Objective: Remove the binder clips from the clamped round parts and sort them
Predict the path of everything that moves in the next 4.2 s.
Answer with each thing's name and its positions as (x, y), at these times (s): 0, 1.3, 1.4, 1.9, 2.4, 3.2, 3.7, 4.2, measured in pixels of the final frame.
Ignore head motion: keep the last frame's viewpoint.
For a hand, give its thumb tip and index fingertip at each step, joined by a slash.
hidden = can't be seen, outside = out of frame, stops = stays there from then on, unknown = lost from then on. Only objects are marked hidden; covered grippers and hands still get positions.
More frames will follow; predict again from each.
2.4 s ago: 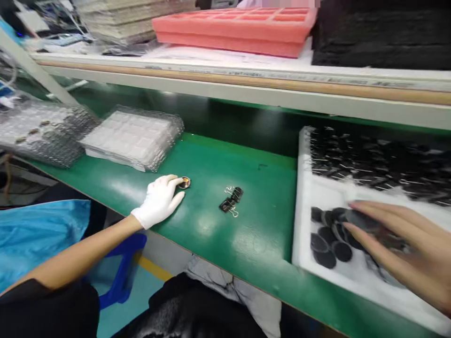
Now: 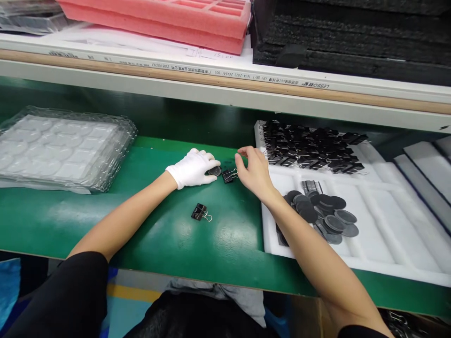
dark grey round disc: (214, 171) hidden hidden (215, 174) (219, 170) (226, 185) (228, 185) (227, 181)
black binder clip: (228, 175) (224, 176) (222, 175) (216, 165) (212, 168) (219, 185) (221, 184) (221, 179)
black binder clip: (199, 212) (199, 212) (199, 212) (208, 206) (234, 186) (238, 185) stops
left hand: (216, 176)/(218, 166) (225, 183)/(216, 173) (225, 180)/(212, 171) (204, 167)/(219, 159) (213, 173)/(211, 164) (220, 191)/(211, 182) (224, 192)/(216, 181) (224, 188)/(215, 179)
right hand: (237, 154)/(237, 153) (239, 141)/(233, 145) (244, 139)/(238, 140) (217, 211)/(205, 211) (243, 173)/(233, 170) (244, 156)/(238, 158) (245, 155)/(237, 157) (247, 149)/(237, 152)

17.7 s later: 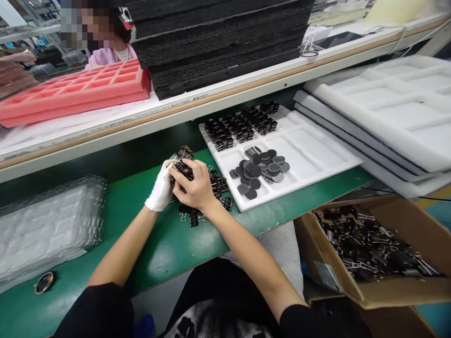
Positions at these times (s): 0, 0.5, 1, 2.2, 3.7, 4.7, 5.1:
handful of black binder clips: (183, 169) (184, 183) (188, 186) hidden hidden hidden hidden
handful of black binder clips: hidden hidden hidden hidden (393, 238) outside outside
left hand: (172, 164)/(177, 163) (173, 174)/(181, 168) (175, 171)/(175, 154) (370, 250)/(376, 241) unknown
right hand: (177, 180)/(168, 170) (186, 187)/(175, 169) (191, 168)/(191, 144) (341, 220)/(346, 223) (407, 232)/(395, 237) outside outside

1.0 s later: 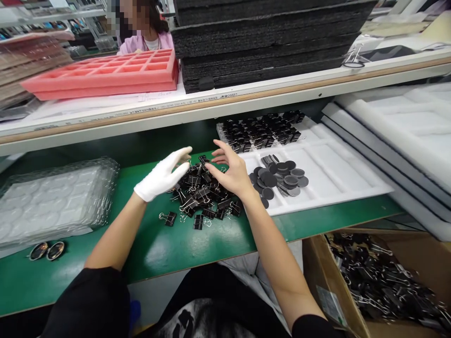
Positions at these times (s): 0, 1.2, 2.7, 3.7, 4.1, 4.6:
handful of black binder clips: hidden hidden (413, 278) outside outside (272, 162)
left hand: (189, 166)/(191, 149) (391, 288)/(397, 279) unknown
right hand: (207, 165)/(210, 141) (354, 247)/(358, 251) (431, 276)/(415, 277) outside outside (258, 163)/(256, 154)

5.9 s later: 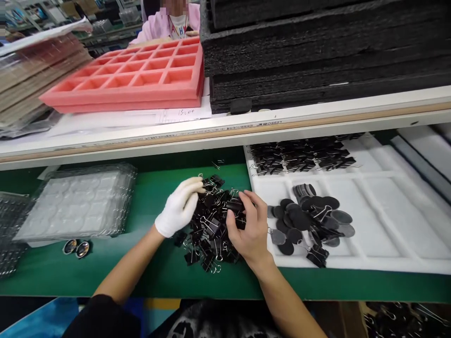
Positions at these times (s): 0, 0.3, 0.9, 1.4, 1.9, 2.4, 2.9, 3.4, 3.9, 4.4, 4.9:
small bunch of black binder clips: (317, 255) (317, 255) (317, 255) (319, 245) (326, 251) (314, 258) (232, 217) (238, 220) hidden hidden hidden
round black and gold part: hidden hidden hidden hidden hidden hidden hidden hidden hidden (172, 191) (163, 206)
left hand: (197, 200)/(205, 188) (202, 188)/(207, 186) (230, 164)/(222, 156) (248, 189)/(246, 184) (214, 173)/(212, 169) (223, 192)/(227, 186) (200, 177)/(197, 170) (214, 191)/(221, 191) (205, 183)/(206, 184) (183, 197)/(178, 194) (164, 204)/(163, 199)
right hand: (229, 213)/(239, 192) (241, 221)/(248, 204) (334, 250)/(350, 242) (313, 242)/(326, 227) (320, 243)/(323, 242) (312, 248)/(306, 249) (231, 227)/(225, 211) (242, 226)/(237, 200) (257, 220)/(244, 205) (252, 229)/(243, 214) (332, 201)/(321, 195)

